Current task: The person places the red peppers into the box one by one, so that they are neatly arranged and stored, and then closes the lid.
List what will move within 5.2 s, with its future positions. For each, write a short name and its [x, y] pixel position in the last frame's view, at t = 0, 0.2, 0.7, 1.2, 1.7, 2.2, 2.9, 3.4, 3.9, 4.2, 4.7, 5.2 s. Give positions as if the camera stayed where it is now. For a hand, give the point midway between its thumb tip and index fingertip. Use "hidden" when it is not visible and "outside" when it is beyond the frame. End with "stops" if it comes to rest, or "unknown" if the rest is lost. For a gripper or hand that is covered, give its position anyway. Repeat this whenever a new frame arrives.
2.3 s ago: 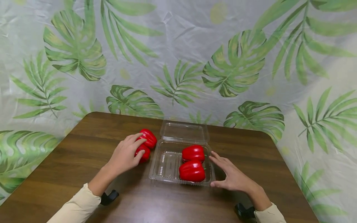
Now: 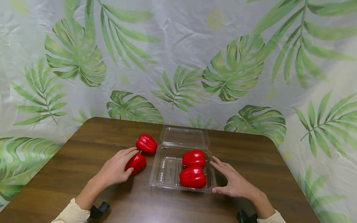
red bell pepper: [134, 164] [134, 164] [134, 164] [134, 164] [134, 164] [134, 164] [128, 154] [128, 153] [138, 149] [145, 149] [154, 145] [161, 147]
left hand: [139, 159] [139, 159] [139, 160] [139, 160] [139, 160] [139, 160] [132, 154] [133, 154] [144, 152] [149, 149] [159, 146] [166, 148]

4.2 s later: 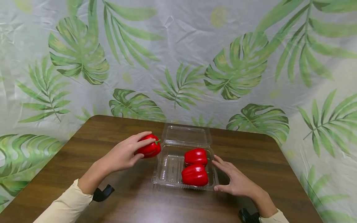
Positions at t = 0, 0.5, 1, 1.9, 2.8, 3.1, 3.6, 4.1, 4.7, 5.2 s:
red bell pepper: [147, 147] [156, 143] [163, 145] [171, 152] [174, 155] stops
left hand: [152, 147] [162, 144] [168, 146] [177, 152] [178, 155] [178, 157] [178, 156] [179, 156] [178, 156] [160, 138]

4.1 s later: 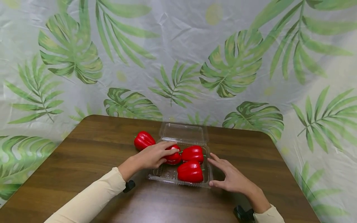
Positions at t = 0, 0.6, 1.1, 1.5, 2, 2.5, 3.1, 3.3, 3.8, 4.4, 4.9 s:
left hand: [175, 155] [174, 155] [156, 137] [140, 134] [142, 134] [147, 134] [147, 135] [147, 135] [147, 138] [150, 142] [150, 144]

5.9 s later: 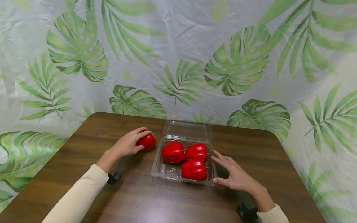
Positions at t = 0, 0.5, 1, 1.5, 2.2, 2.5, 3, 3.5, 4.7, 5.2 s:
red bell pepper: [145, 142] [142, 140] [143, 144] [152, 149] [168, 161] [169, 164] [171, 166] stops
left hand: [151, 140] [147, 139] [148, 141] [157, 147] [174, 159] [176, 162] [178, 164] [177, 167] [171, 157] [158, 150]

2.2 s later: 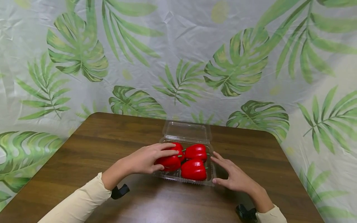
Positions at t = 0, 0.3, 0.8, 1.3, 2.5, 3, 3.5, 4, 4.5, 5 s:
left hand: [174, 159] [175, 162] [177, 164] [177, 167] [170, 157] [157, 151] [156, 147] [158, 139] [159, 133] [161, 126]

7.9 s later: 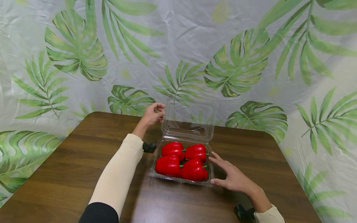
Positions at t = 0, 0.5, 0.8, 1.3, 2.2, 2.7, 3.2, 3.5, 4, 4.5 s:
right hand: [211, 167] [211, 167] [213, 164] [221, 139] [214, 115] [215, 115] [216, 116] [217, 117] [217, 122] [220, 121]

